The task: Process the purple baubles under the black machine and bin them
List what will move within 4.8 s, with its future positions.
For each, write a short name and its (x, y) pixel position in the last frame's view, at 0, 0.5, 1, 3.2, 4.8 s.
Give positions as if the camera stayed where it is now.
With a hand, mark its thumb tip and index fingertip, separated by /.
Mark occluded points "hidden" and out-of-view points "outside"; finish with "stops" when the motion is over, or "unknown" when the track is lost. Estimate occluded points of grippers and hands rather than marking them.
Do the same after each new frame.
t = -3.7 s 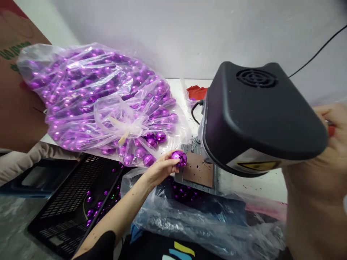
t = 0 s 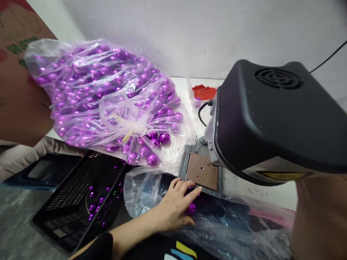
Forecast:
shiny purple bauble: (164, 138) (171, 139) (193, 160) (205, 167) hidden
left hand: (194, 224)/(202, 188) (173, 143)/(177, 136) (196, 160)/(194, 156) (214, 173)/(213, 160) (167, 149)/(166, 142)

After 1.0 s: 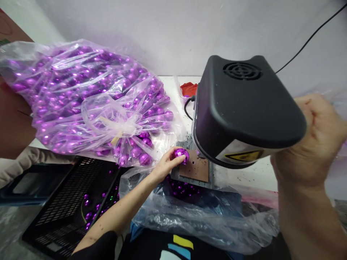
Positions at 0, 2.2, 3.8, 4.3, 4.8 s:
shiny purple bauble: (182, 155) (194, 161) hidden hidden hidden
shiny purple bauble: (147, 143) (147, 143) hidden (171, 150) (184, 156)
left hand: (186, 156)/(185, 151) (204, 167)/(203, 154) (159, 147)/(157, 141) (171, 149)/(172, 141) (185, 157)/(184, 148)
right hand: (292, 99)/(270, 115) (242, 186)/(240, 182) unknown

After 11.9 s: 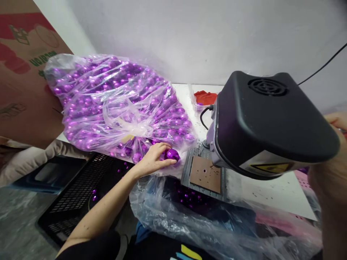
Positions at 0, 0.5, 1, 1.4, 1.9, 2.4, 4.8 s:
shiny purple bauble: (172, 156) (179, 172) hidden hidden hidden hidden hidden
shiny purple bauble: hidden hidden hidden (194, 165) (198, 164) (208, 170) (207, 171)
left hand: (175, 164)/(174, 155) (182, 178)/(182, 161) unknown

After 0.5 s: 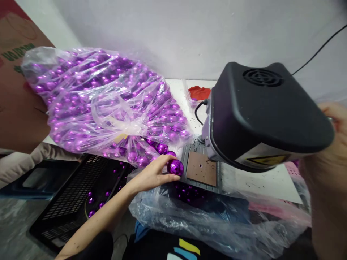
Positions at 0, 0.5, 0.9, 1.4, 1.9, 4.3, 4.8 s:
shiny purple bauble: hidden hidden (190, 161) (195, 160) (205, 165) (203, 166) hidden

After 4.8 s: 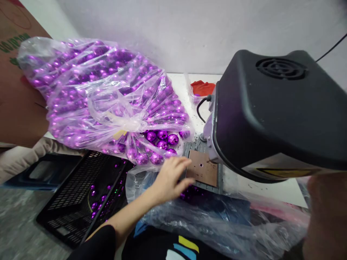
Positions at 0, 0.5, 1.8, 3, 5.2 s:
shiny purple bauble: (173, 139) (180, 145) (203, 165) (202, 167) hidden
left hand: (193, 180)/(194, 160) (180, 147)/(181, 136) (211, 171)/(206, 159) (209, 171)/(208, 159) (183, 149)/(188, 146)

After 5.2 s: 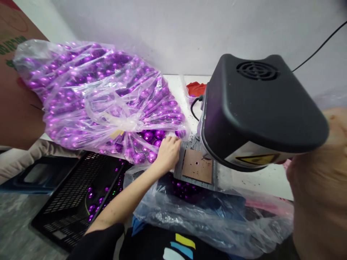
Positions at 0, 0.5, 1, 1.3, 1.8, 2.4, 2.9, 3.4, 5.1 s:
shiny purple bauble: (181, 133) (182, 142) (184, 155) (192, 160) (192, 159) (198, 162) (197, 164) (197, 165) hidden
red drill press lever: hidden hidden hidden hidden hidden hidden (323, 176) (270, 203) hidden

